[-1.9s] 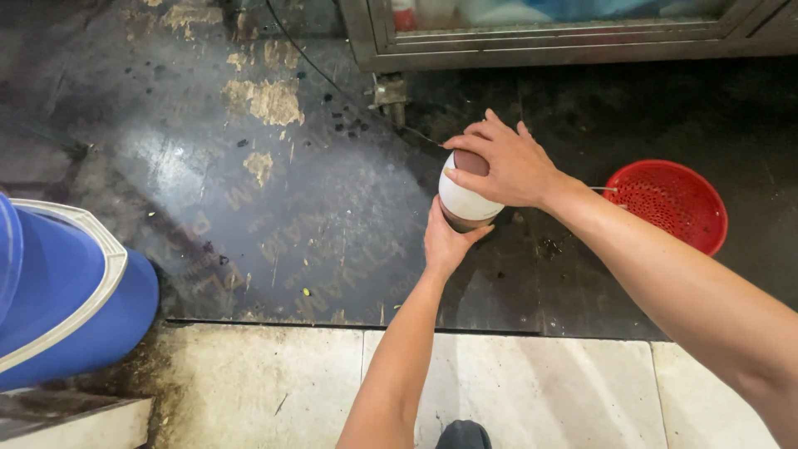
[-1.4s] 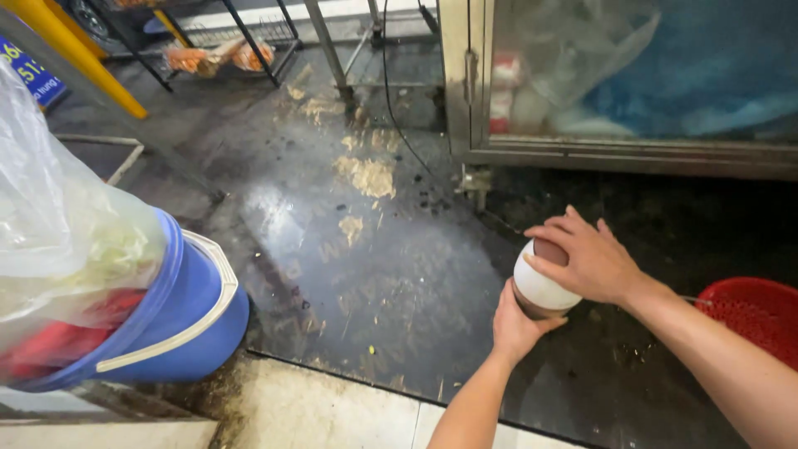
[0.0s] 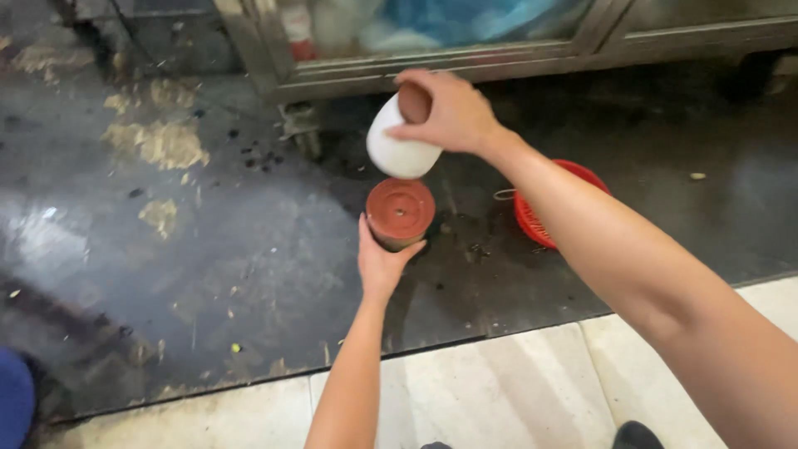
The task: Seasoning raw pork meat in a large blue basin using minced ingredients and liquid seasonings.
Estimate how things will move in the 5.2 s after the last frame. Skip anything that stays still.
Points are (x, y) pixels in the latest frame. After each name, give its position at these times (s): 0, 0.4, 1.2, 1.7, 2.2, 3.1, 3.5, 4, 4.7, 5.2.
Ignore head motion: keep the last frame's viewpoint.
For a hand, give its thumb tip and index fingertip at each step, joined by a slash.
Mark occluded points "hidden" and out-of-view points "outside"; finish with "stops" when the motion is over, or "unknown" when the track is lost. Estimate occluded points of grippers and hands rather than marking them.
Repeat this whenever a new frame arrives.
white chopper motor with brown top: (405, 132) (432, 155) (400, 151) (400, 151) (400, 151) (400, 151) (400, 151) hidden hidden hidden
clear plastic chopper bowl: (398, 233) (417, 230) (560, 208) outside outside outside (679, 390) (795, 435) stops
round reddish-brown chopper lid: (400, 208) (400, 208) (623, 200) outside outside outside outside outside outside outside
chopper blade with white shaft: hidden hidden hidden hidden outside outside (681, 395) outside stops
left hand: (423, 244)/(366, 210) (421, 248)/(375, 214) (524, 196)/(551, 185) outside outside outside (719, 369)/(687, 381) outside outside outside
right hand: (392, 147)/(393, 94) (414, 160)/(425, 115) (590, 248)/(603, 155) outside outside outside outside outside outside outside

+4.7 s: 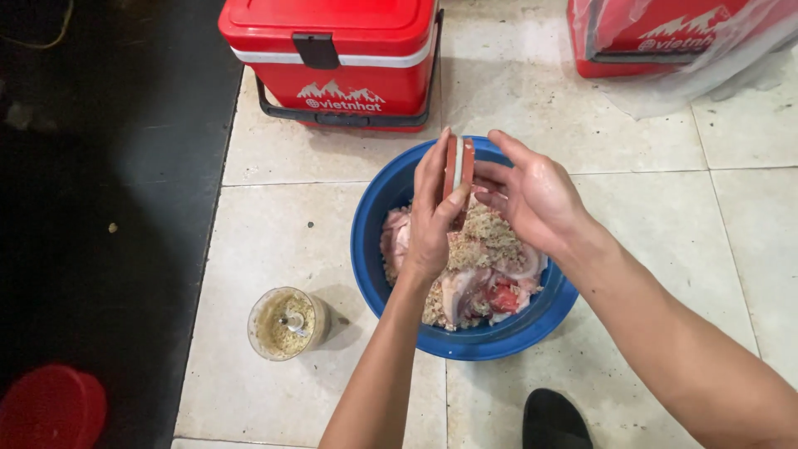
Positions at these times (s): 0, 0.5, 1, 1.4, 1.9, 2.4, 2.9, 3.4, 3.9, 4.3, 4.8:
round reddish-brown chopper lid: (459, 178) (441, 183) (435, 186) (441, 182) (425, 177) (437, 204) (452, 213) (466, 198) (473, 204) (414, 176) (430, 180)
left hand: (460, 190)/(440, 132) (418, 145)/(451, 153) (400, 152)/(446, 149) (404, 167)/(447, 144) (433, 188)/(401, 132) (399, 168)/(446, 157) (428, 154)/(477, 171) (452, 173)/(461, 146) (481, 213)/(465, 152) (389, 176)/(398, 131) (415, 182)/(413, 126)
right hand: (506, 137)/(484, 130) (455, 220)/(457, 157) (475, 221)/(462, 186) (439, 222)/(424, 176) (460, 225)/(452, 194) (494, 177)/(485, 162) (451, 253)/(430, 232) (505, 172)/(481, 152) (493, 187)/(463, 183) (475, 232)/(478, 228) (473, 201)/(457, 146)

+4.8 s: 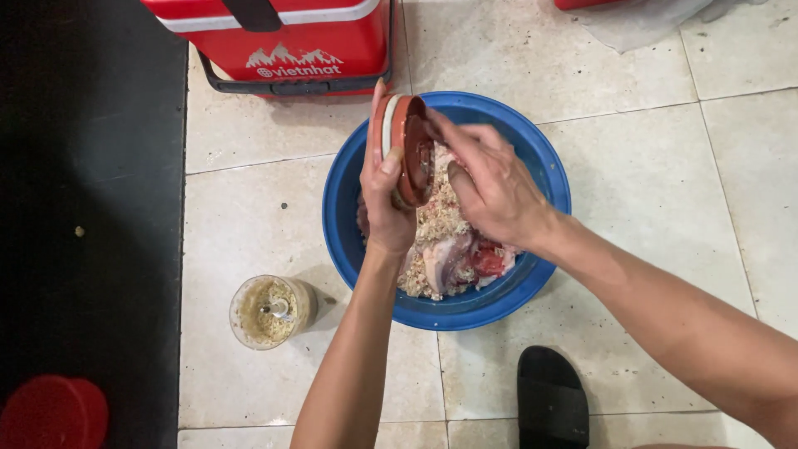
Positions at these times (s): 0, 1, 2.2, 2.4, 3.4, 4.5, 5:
clear plastic chopper bowl: (272, 311) (272, 311) (287, 205) (340, 186) (401, 177) (387, 200) (343, 189)
round reddish-brown chopper lid: (407, 151) (276, 163) (209, 323) stops
chopper blade with white shaft: (277, 308) hidden (283, 214) (319, 203) (473, 156) (467, 145) outside
left hand: (389, 155)/(382, 87) (217, 174)/(248, 137) (213, 209)/(278, 176) (288, 168)/(326, 145) (428, 185)/(375, 117) (367, 182)/(329, 153) (270, 178)/(330, 153)
right hand: (457, 169)/(434, 108) (449, 198)/(432, 175) (312, 184)/(313, 178) (366, 172)/(365, 152) (489, 143)/(494, 141) (485, 119)/(487, 117) outside

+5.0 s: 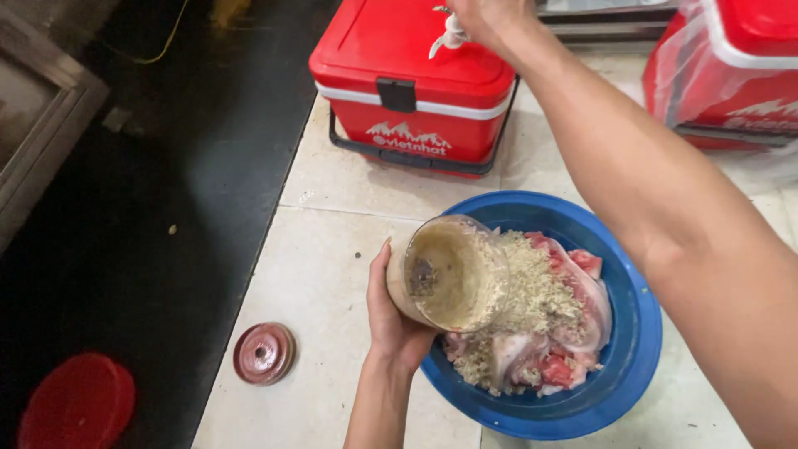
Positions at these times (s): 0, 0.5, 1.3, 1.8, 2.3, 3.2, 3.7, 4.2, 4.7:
clear plastic chopper bowl: (445, 273) (436, 261) (512, 260) (516, 265) (525, 289) (534, 271) (533, 255) (507, 245) (502, 241)
chopper blade with white shaft: (450, 32) (428, 45) hidden hidden hidden hidden hidden hidden hidden
left hand: (383, 248)/(438, 236) (358, 242)/(427, 225) (475, 230)/(476, 200) (473, 224)/(481, 203) (495, 227)/(511, 229) (492, 215)/(504, 196) (511, 211)/(505, 204) (495, 198)/(477, 190) (465, 189)/(470, 187)

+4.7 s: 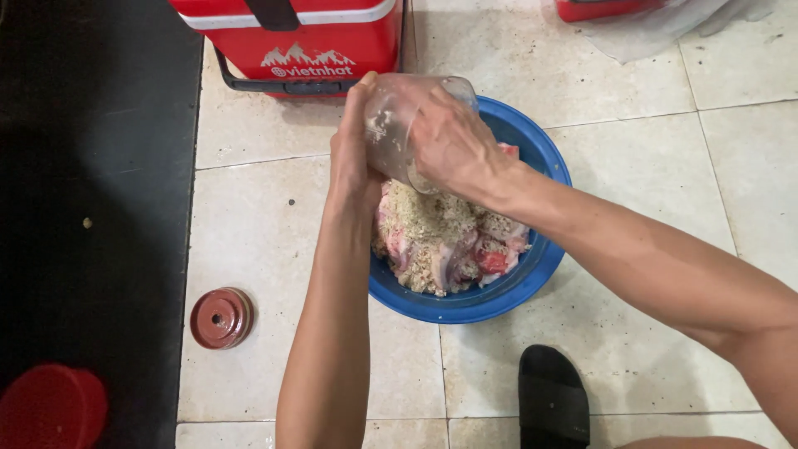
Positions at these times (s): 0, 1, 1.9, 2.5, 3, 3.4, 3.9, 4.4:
clear plastic chopper bowl: (414, 130) (410, 115) (388, 119) (355, 139) (409, 114) (416, 119) (415, 113) (320, 95)
left hand: (364, 81)/(380, 87) (374, 75)/(370, 84) (331, 75)/(357, 76) (269, 115)/(338, 91) (327, 116)/(350, 83) (339, 118)/(369, 90) (375, 94)/(377, 87) (227, 67)/(290, 67)
right hand: (424, 132)/(393, 110) (444, 187)/(436, 180) (498, 202)/(474, 187) (470, 192)/(470, 180) (397, 126)/(367, 106) (410, 150)/(378, 130) (443, 176)/(404, 165) (447, 212)/(430, 198)

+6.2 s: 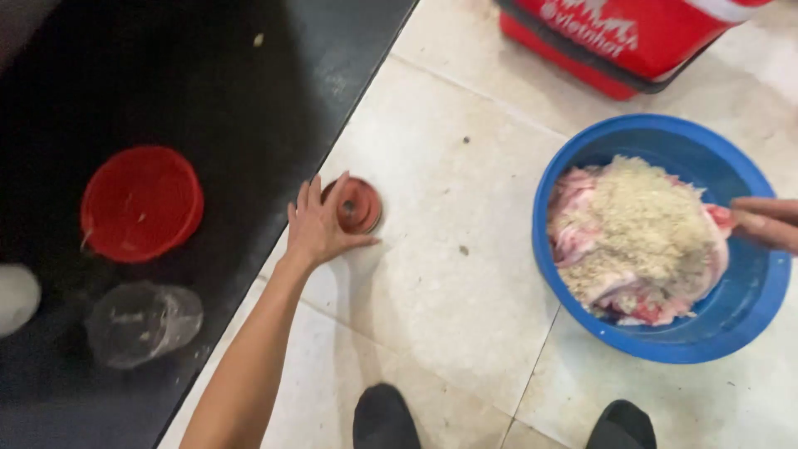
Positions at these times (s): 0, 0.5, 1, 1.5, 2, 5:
round reddish-brown chopper lid: (353, 207) (228, 181) (310, 190) (446, 206) (721, 239) hidden
left hand: (369, 241)/(343, 170) (266, 192)/(196, 152) unknown

